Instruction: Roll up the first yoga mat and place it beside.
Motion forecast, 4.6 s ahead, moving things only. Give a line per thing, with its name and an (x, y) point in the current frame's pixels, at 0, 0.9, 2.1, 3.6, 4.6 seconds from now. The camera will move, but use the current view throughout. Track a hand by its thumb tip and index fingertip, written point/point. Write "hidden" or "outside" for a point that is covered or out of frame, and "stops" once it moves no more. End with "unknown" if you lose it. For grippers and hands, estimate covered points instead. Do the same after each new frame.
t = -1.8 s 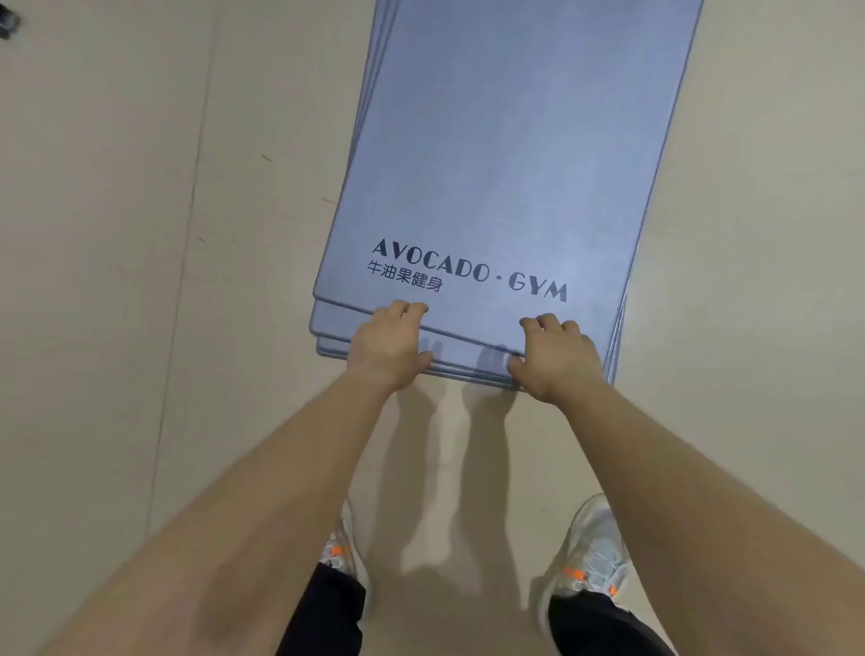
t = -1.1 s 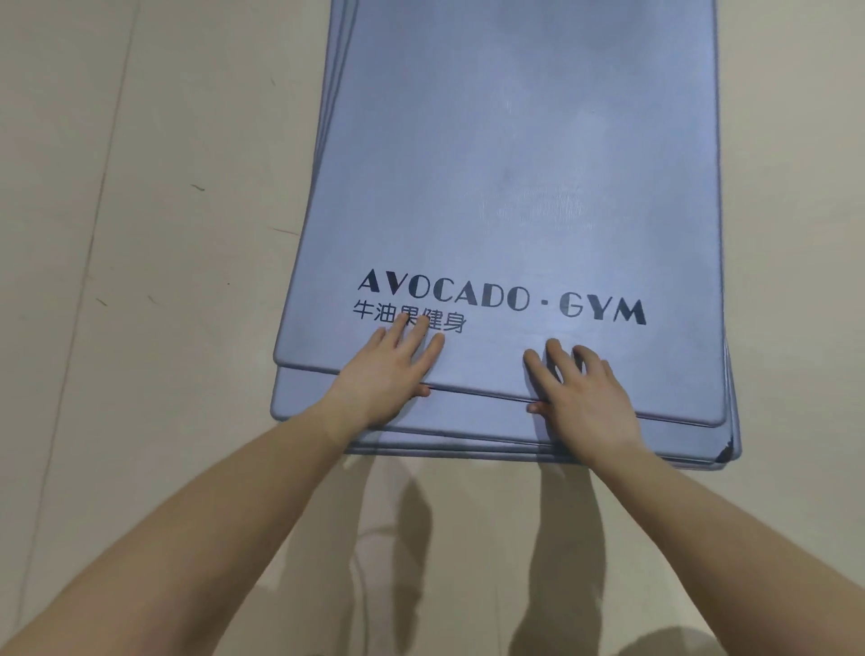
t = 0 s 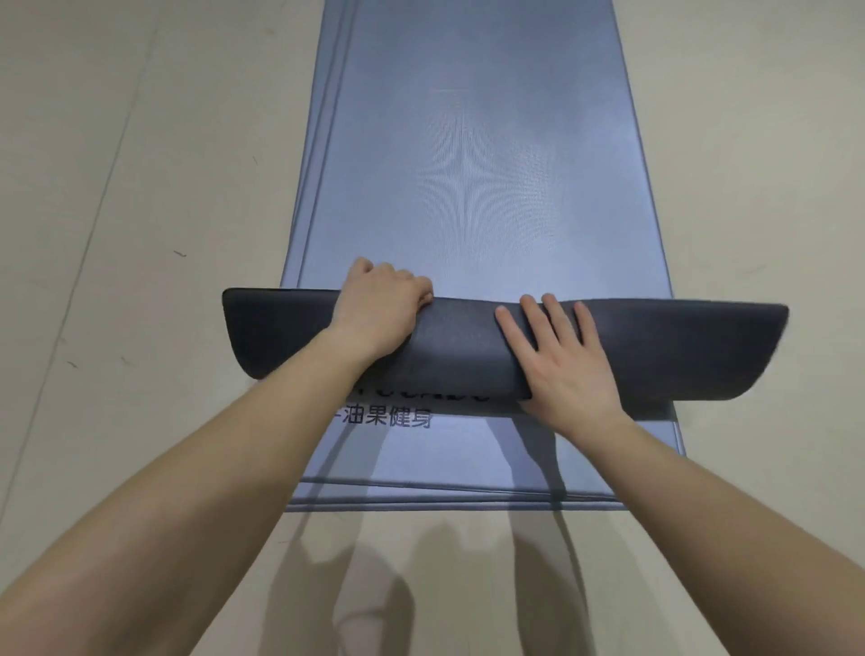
blue-grey yoga mat with dark underside: (473, 176) (489, 195) (485, 219) (486, 241) (483, 279)
left hand: (416, 293)/(414, 302) (437, 424)/(456, 378) (458, 372)/(478, 311) (439, 363)/(459, 300) (438, 389)/(444, 283)
right hand: (531, 409)/(512, 316) (564, 433)/(536, 379) (546, 390)/(530, 308) (534, 372)/(524, 299) (533, 418)/(529, 292)

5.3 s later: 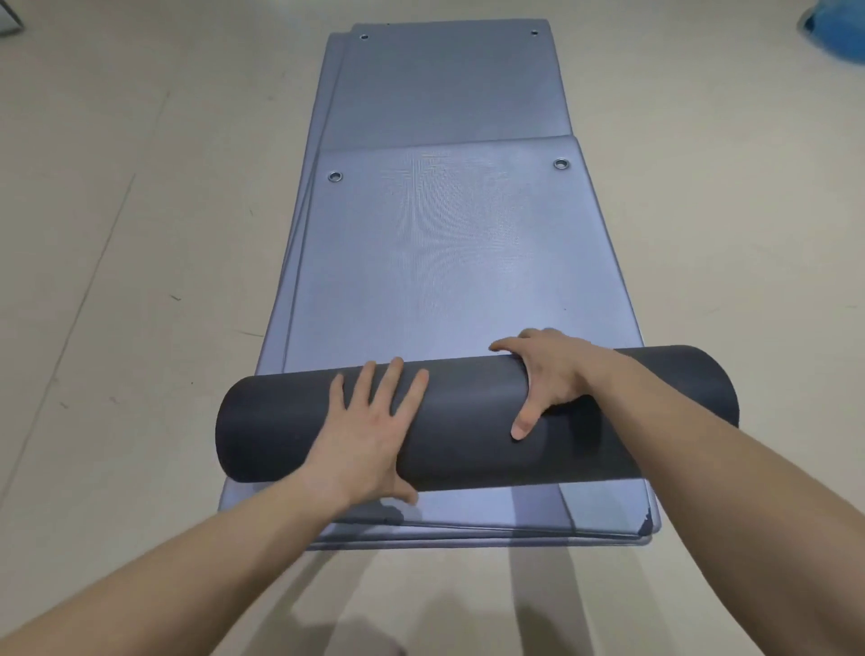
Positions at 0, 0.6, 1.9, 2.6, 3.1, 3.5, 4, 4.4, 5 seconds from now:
blue-grey yoga mat with dark underside: (466, 372) (459, 335) (496, 414) (497, 349) (498, 311) (503, 392) (495, 335) stops
left hand: (424, 495)/(419, 370) (418, 407)/(412, 308) (428, 447)/(436, 386) (457, 379)/(445, 295) (451, 343)/(448, 273) (465, 426)/(456, 327) (464, 375)/(438, 283) (453, 379)/(439, 279) (352, 299)/(329, 289)
right hand: (513, 440)/(491, 351) (486, 390)/(484, 311) (519, 483)/(528, 351) (527, 414)/(538, 302) (540, 357)/(530, 265) (551, 427)/(522, 336) (511, 374)/(517, 272) (509, 352)/(515, 269) (588, 303)/(627, 276)

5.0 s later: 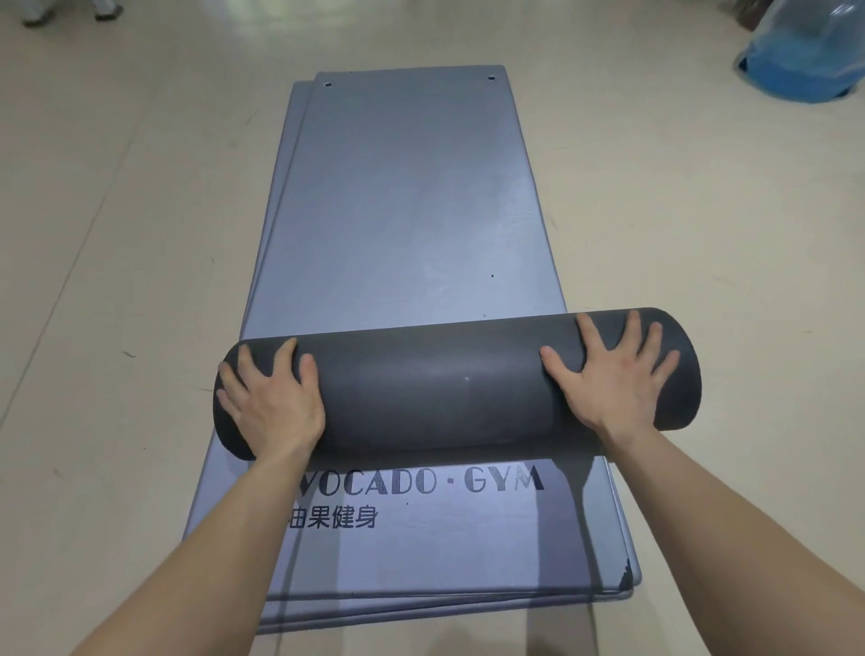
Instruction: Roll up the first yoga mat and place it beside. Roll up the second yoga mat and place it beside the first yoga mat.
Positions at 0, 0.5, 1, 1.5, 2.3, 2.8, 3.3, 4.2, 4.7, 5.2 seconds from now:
blue-grey yoga mat with dark underside: (457, 385) (501, 379) (695, 435) (735, 371) (696, 348) (687, 345) (677, 346) (706, 336) stops
blue-grey yoga mat with dark underside: (408, 243) (408, 243) (408, 243) (408, 243) (408, 243) (408, 243) (408, 243) (408, 243) (408, 243) (404, 294)
left hand: (308, 357)/(285, 346) (363, 339)/(287, 335) (720, 363)/(614, 311) (830, 392)/(781, 333) (752, 414)/(726, 352) (757, 341)/(729, 303) (722, 359)/(712, 322) (643, 394)/(626, 365) (476, 468)/(458, 426) (389, 595)/(390, 504)
right hand: (549, 350)/(586, 319) (656, 342)/(704, 340) outside (822, 516)/outside (753, 416)/(770, 397) (765, 343)/(773, 313) (738, 364)/(746, 337) (726, 382)/(733, 349) (508, 455)/(504, 427) (433, 604)/(449, 495)

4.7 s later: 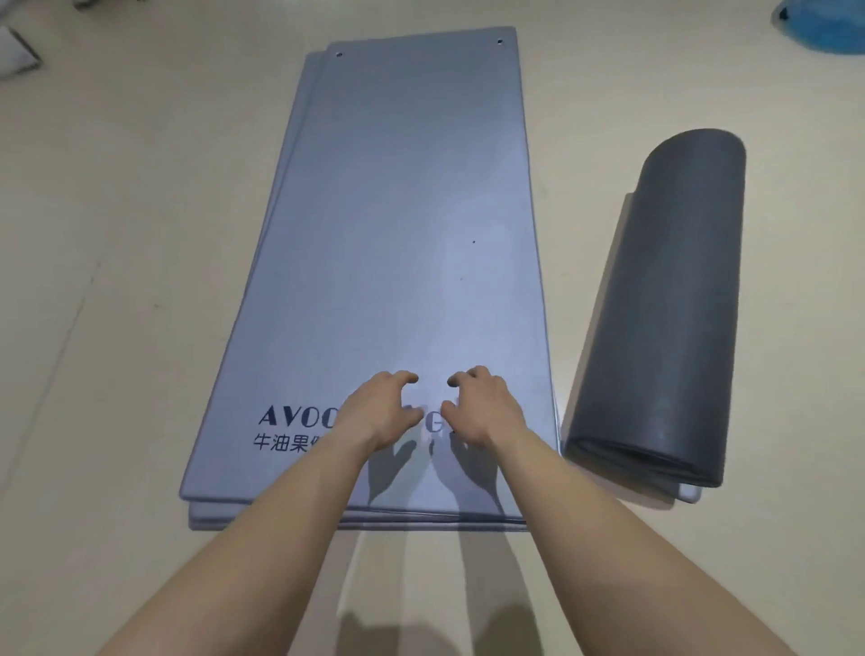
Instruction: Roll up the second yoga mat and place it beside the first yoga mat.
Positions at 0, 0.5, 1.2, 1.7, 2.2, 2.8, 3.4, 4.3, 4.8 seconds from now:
blue-grey yoga mat with dark underside: (403, 230) (394, 258) (393, 245) (400, 239) (404, 246) (398, 265) (401, 267) (401, 284) (404, 281)
left hand: (419, 408)/(412, 374) (348, 511)/(356, 439) (331, 404)/(322, 423) (349, 486)/(339, 405) (342, 439)/(347, 381) (312, 470)/(320, 445) (332, 449)/(337, 378) (323, 439)/(348, 387) (326, 398)/(337, 353)
right hand: (448, 399)/(454, 377) (384, 521)/(408, 435) (398, 435)/(411, 438) (409, 371)/(415, 384) (413, 445)/(404, 383) (405, 475)/(400, 411) (399, 446)/(395, 387) (395, 453)/(390, 382) (412, 414)/(396, 343)

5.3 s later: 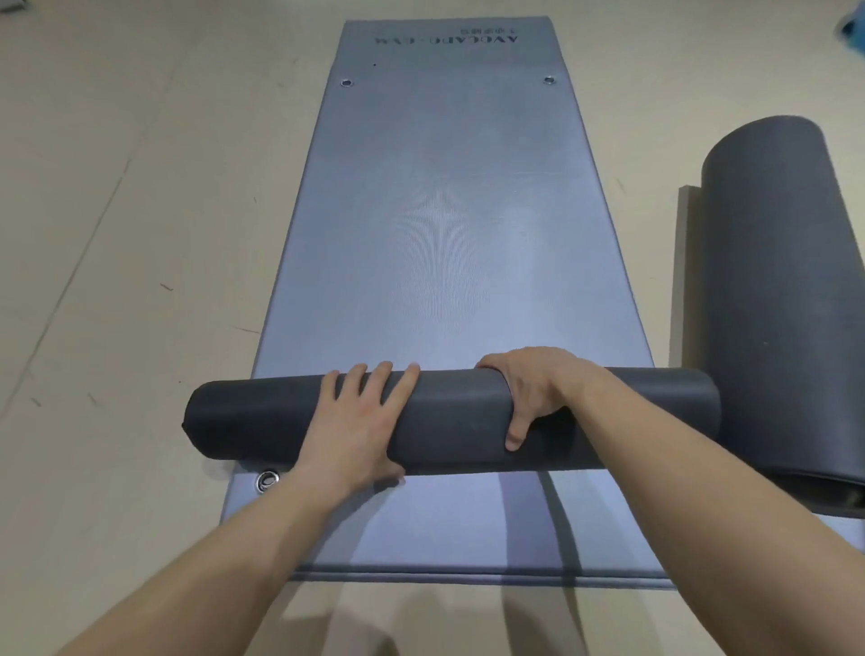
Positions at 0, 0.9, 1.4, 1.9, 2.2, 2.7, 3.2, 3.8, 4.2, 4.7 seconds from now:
blue-grey yoga mat with dark underside: (449, 304) (448, 330) (446, 314) (445, 308) (454, 354) (449, 323) (448, 358) (454, 318) (443, 379) (435, 329)
left hand: (410, 481)/(412, 368) (371, 460)/(393, 397) (393, 425)/(392, 328) (383, 401)/(398, 315) (378, 440)/(409, 365) (383, 395)/(387, 310) (392, 415)/(397, 318) (396, 395)/(400, 295) (376, 425)/(391, 350) (393, 382)/(397, 280)
right hand: (508, 450)/(477, 375) (504, 482)/(488, 380) (494, 419)/(483, 322) (489, 401)/(477, 326) (495, 488)/(500, 360) (504, 398)/(489, 337) (500, 437)/(491, 333) (510, 383)/(490, 295) (494, 463)/(487, 339) (489, 413)/(481, 297)

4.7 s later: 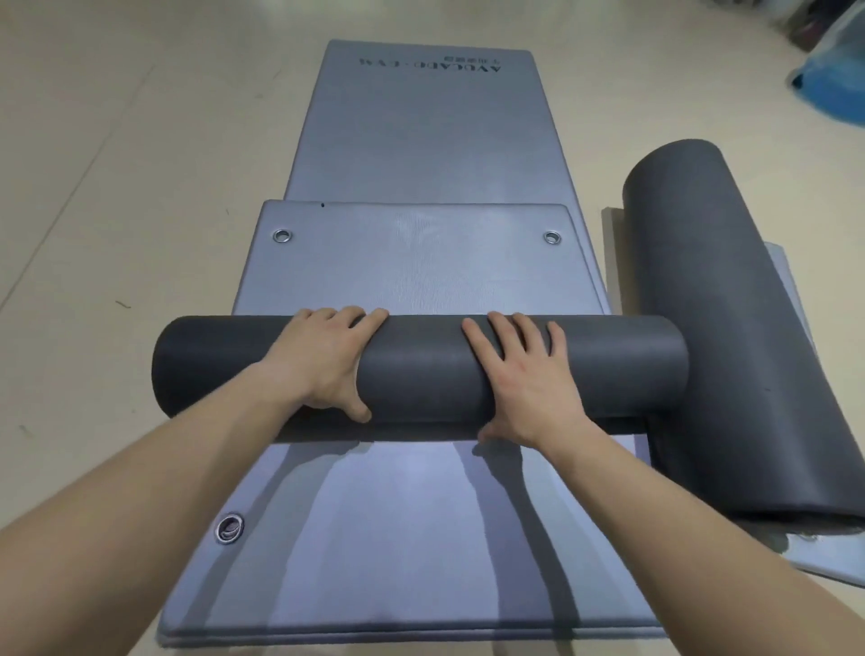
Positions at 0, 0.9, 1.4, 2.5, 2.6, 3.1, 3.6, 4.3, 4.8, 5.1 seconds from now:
blue-grey yoga mat with dark underside: (422, 358) (422, 414) (416, 453) (412, 333) (409, 331) (435, 392) (549, 394) (689, 332) (755, 325) (774, 325)
left hand: (376, 416)/(382, 305) (357, 456)/(372, 367) (351, 505)/(362, 402) (372, 368)/(364, 285) (374, 364)/(362, 289) (468, 375)/(417, 382) (565, 435)/(502, 369) (729, 374)/(628, 327) (809, 361)/(696, 325) (761, 385)/(721, 345)
right hand: (477, 448)/(471, 325) (481, 503)/(466, 360) (476, 485)/(444, 397) (476, 349)/(521, 340) (458, 405)/(507, 400) (458, 411)/(485, 370) (549, 437)/(577, 401) (718, 381)/(746, 351) (775, 385)/(822, 338) (806, 378)/(825, 357)

